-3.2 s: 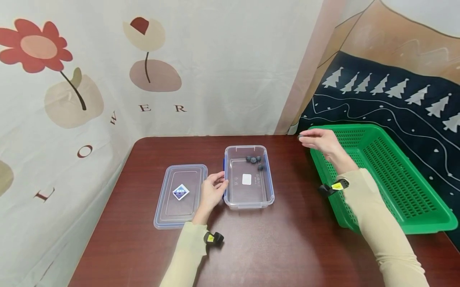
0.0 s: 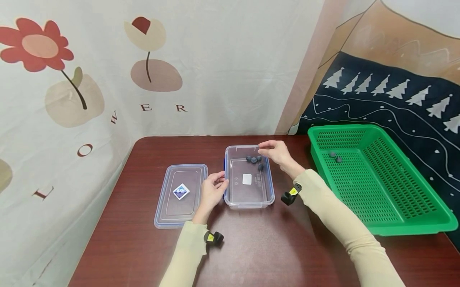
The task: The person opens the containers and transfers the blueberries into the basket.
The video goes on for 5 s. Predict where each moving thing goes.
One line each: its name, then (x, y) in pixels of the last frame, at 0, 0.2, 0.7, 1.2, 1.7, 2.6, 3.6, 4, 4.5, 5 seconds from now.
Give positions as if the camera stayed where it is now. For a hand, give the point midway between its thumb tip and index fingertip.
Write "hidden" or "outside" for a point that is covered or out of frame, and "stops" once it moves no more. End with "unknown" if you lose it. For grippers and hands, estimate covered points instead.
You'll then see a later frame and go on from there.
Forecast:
blueberry: (254, 160) (254, 160) (253, 160) (252, 160) (251, 162) (247, 164) (243, 164) (261, 150) (300, 141) (341, 143)
right hand: (253, 149) (246, 153) (242, 156) (243, 157) (242, 160) (238, 167) (238, 166) (256, 151) (297, 140) (335, 143)

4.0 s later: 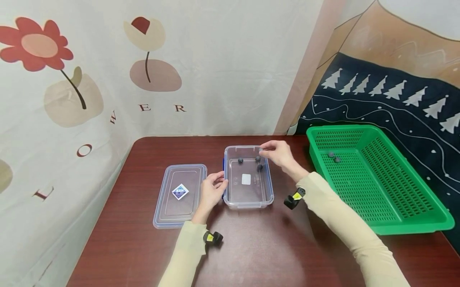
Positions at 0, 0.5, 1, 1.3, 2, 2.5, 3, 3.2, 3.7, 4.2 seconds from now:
blueberry: (261, 150) (301, 140) (342, 142) (354, 149) (333, 153) stops
right hand: (255, 151) (296, 140) (334, 143) (345, 149) (350, 156) (330, 142) (291, 138) (277, 141) (251, 155) (247, 166)

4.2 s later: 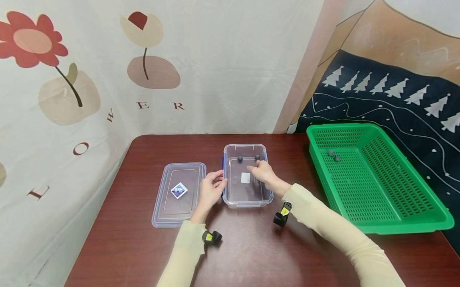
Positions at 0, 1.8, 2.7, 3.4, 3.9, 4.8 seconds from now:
blueberry: (259, 166) (259, 166) (234, 163) (231, 166) (232, 165) (259, 141)
right hand: (246, 165) (233, 157) (227, 163) (224, 166) (224, 165) (254, 142)

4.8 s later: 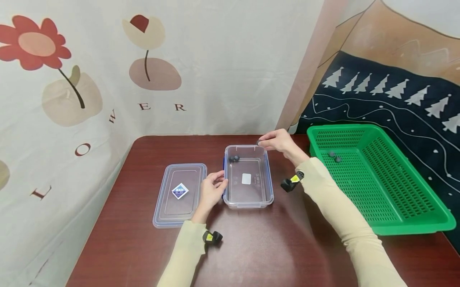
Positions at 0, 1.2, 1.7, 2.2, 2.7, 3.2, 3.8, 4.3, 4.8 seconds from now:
blueberry: (259, 142) (332, 144) (346, 155) (335, 177) stops
right hand: (254, 143) (326, 145) (339, 155) (339, 157) (323, 143) (289, 137) (245, 145) (234, 153) (232, 157)

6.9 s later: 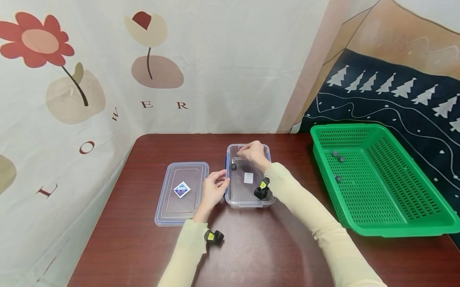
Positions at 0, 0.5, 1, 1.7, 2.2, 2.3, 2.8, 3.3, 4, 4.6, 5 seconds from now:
blueberry: (239, 152) (258, 144) (294, 135) (344, 142) (353, 151) (353, 152) (332, 163) stops
right hand: (233, 153) (253, 143) (290, 133) (339, 141) (350, 150) (350, 152) (339, 142) (306, 130) (246, 140) (227, 155) (225, 160)

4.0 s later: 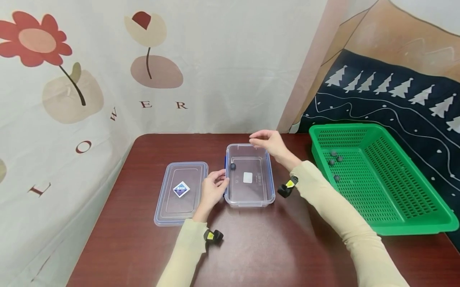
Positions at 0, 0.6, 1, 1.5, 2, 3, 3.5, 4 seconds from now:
blueberry: (233, 166) (233, 166) (233, 166) (233, 166) (234, 167) (256, 145) (296, 136) hidden
right hand: (245, 139) (226, 155) (224, 160) (226, 166) (227, 168) (250, 146) (291, 135) unknown

